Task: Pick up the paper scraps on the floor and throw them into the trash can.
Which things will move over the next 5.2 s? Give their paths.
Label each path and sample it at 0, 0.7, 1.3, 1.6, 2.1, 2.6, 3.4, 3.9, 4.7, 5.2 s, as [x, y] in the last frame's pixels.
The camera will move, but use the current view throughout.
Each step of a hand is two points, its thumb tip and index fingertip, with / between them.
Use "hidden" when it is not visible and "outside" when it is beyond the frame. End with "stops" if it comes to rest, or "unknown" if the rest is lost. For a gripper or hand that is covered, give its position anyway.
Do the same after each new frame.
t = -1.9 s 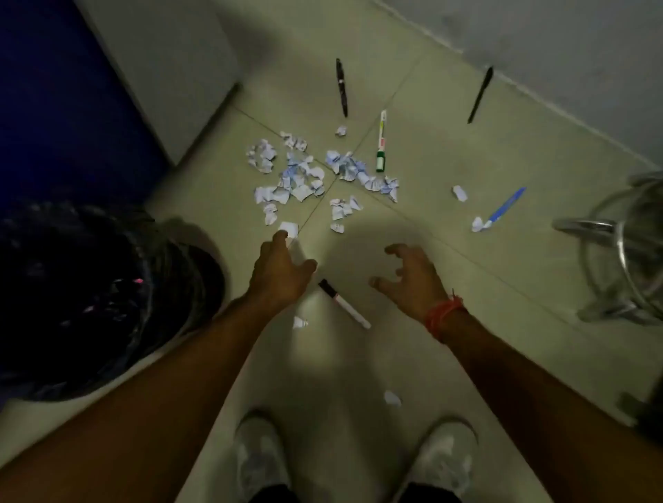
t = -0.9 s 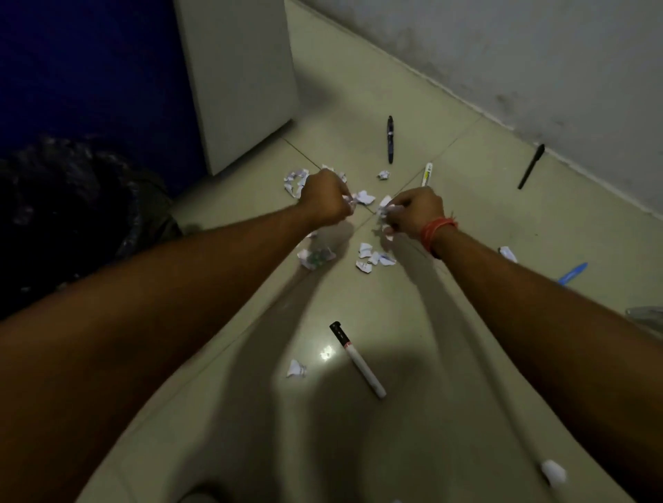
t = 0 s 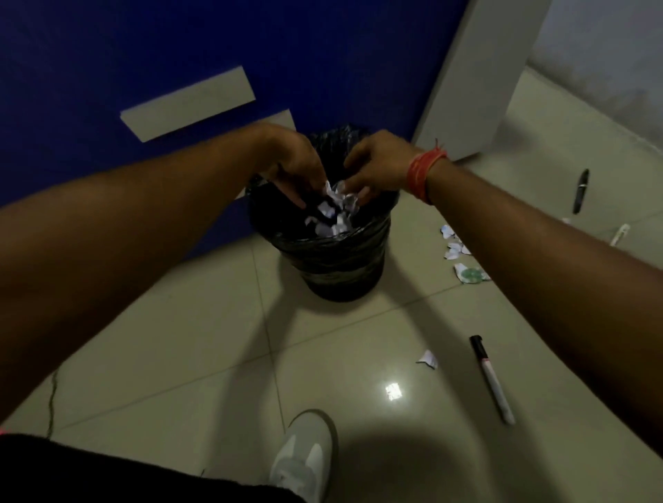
bunch of crumpled paper scraps: [461, 259] [469, 274] [466, 226] [463, 196] [458, 132] hidden hidden hidden hidden hidden
bunch of crumpled paper scraps: [528, 294] [525, 293] [484, 258] [491, 248] [488, 142] hidden hidden hidden hidden hidden
bunch of crumpled paper scraps: [473, 207] [473, 207] [473, 207] [473, 207] [473, 207] [473, 207] [473, 207] [481, 202] [473, 172] [465, 141]
bunch of crumpled paper scraps: [605, 289] [605, 289] [605, 289] [605, 289] hidden hidden hidden [520, 222] [510, 241] [495, 159]
left hand: [317, 192]/[323, 191] [476, 272]/[475, 235] [467, 247]/[464, 247] [479, 241]/[474, 241] [463, 137]/[465, 126] [317, 183]/[316, 188] [468, 264]/[433, 217] [473, 231]/[472, 182] [478, 233]/[477, 229] [474, 139]/[466, 137]
right hand: [341, 192]/[343, 178] [527, 303]/[552, 279] [490, 255]/[488, 250] [487, 246]/[483, 239] [497, 153]/[499, 144] [347, 179]/[344, 163] [571, 282]/[599, 271] [515, 231]/[534, 199] [524, 238]/[519, 239] [492, 160]/[490, 150]

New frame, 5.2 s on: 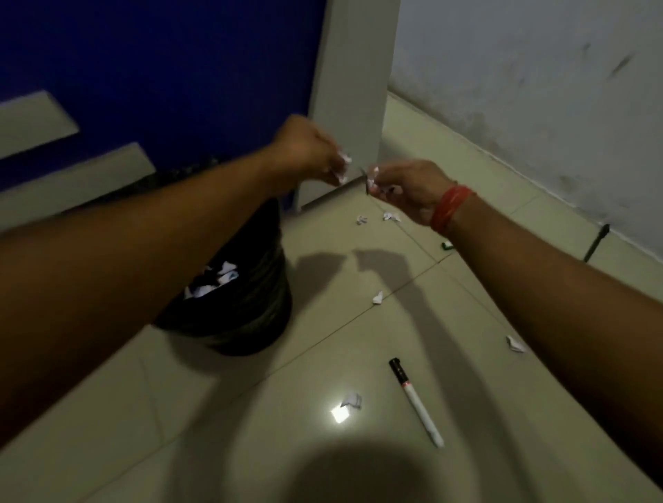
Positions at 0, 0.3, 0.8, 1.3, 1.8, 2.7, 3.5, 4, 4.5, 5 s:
bunch of crumpled paper scraps: [343, 166] [194, 172] hidden hidden hidden hidden hidden hidden hidden hidden
bunch of crumpled paper scraps: [375, 181] [255, 180] [242, 237] hidden hidden hidden hidden hidden hidden hidden
white paper scrap: [515, 344] [515, 344] [515, 344] [515, 344] [515, 344] [515, 344] [515, 344] [507, 413] [496, 411] [450, 410]
left hand: [350, 164]/[343, 162] [210, 170]/[203, 159] [203, 207]/[197, 202] [382, 208]/[369, 196] [371, 240]/[370, 202] [378, 263]/[378, 258] [403, 321]/[392, 320] [391, 346]/[399, 336] [369, 340]/[370, 344] [356, 405]/[357, 407]
right hand: [373, 183]/[369, 173] [258, 185]/[252, 178] [230, 211]/[222, 195] [422, 254]/[427, 244] [445, 232]/[441, 223] [423, 258]/[423, 262] [489, 288]/[476, 289] [514, 414]/[507, 408] [502, 422]/[489, 395] [497, 416]/[487, 409]

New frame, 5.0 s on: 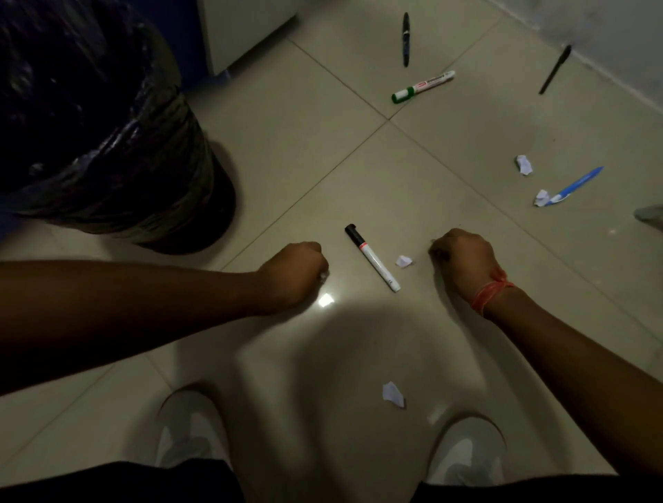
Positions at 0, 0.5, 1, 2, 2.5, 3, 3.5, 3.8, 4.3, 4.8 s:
white paper scrap: [404, 261] [395, 274] [403, 270] hidden hidden hidden hidden hidden hidden hidden
white paper scrap: [393, 394] [393, 394] [393, 394] [393, 394] [393, 394] [444, 305] [495, 217] hidden hidden hidden
white paper scrap: [524, 164] [524, 164] [524, 164] [524, 164] [524, 164] [524, 164] [524, 164] [523, 168] [527, 183] [517, 190]
left hand: [315, 274]/[318, 276] [285, 300]/[290, 295] [302, 278]/[308, 276] [29, 97]/[23, 75] [398, 269]/[402, 248] [372, 438]/[353, 426] [502, 217]/[505, 217] [517, 174]/[531, 157] [512, 176]/[514, 177] [508, 187]/[498, 191]
right hand: [445, 256]/[438, 253] [402, 276]/[394, 268] [412, 288]/[403, 287] [50, 59]/[18, 18] [431, 218]/[431, 202] [551, 380]/[552, 364] [554, 304]/[573, 295] [506, 402]/[523, 391] [498, 440]/[530, 420] [517, 434]/[527, 417]

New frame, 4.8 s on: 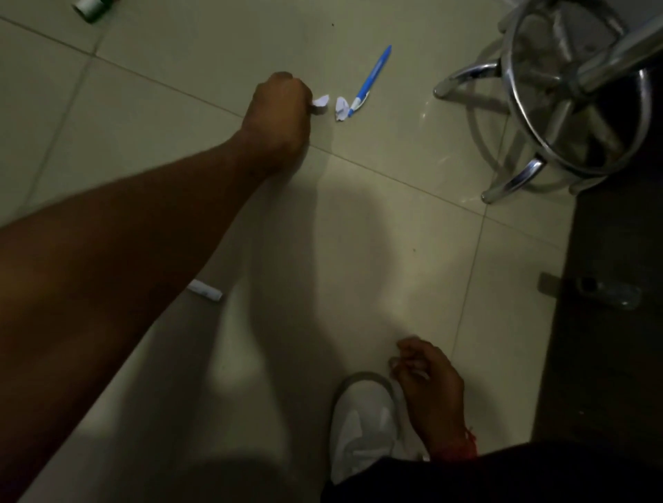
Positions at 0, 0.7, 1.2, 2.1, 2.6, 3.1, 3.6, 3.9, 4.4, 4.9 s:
white paper scrap: [321, 102] [315, 92] [263, 69] hidden hidden hidden hidden hidden hidden hidden
left hand: [300, 107]/[295, 114] [298, 99]/[290, 116] [256, 63]/[250, 89] unknown
right hand: [395, 365]/[397, 349] [355, 205]/[358, 191] [348, 100]/[336, 103] unknown

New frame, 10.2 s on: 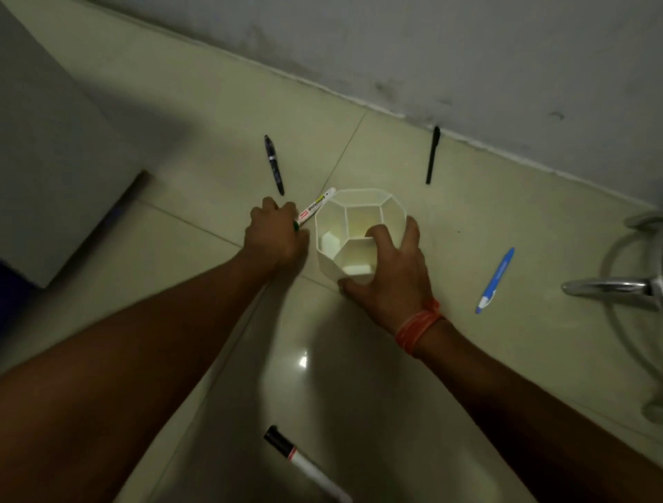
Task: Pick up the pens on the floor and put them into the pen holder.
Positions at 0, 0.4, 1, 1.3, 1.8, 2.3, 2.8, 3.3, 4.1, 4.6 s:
white marker with green cap: [314, 208] [291, 171] [315, 221] [325, 236] [324, 222] stops
white marker with black cap: [308, 466] [308, 466] [308, 466] [321, 443] [446, 186] [401, 221] [394, 203] stops
black pen with silver band: [273, 165] [273, 165] [273, 165] [273, 165] [273, 165] [272, 161] [278, 113] [404, 175] [366, 219] [366, 219]
left hand: [303, 230]/[290, 217] [278, 174]/[277, 178] [318, 214]/[311, 210] [335, 243]/[322, 228] [283, 168]/[288, 190] [286, 177]/[263, 186] [282, 145]/[282, 154] [345, 191]/[350, 180] [310, 171]/[316, 170] [316, 220]/[324, 206]
right hand: [335, 284]/[365, 236] [405, 198]/[418, 187] [290, 467]/[304, 408] [303, 455]/[310, 421] [456, 176]/[466, 178] [398, 223]/[408, 210] [452, 180]/[455, 182] [408, 148]/[404, 168] [433, 186]/[436, 182] [424, 165]/[437, 170]

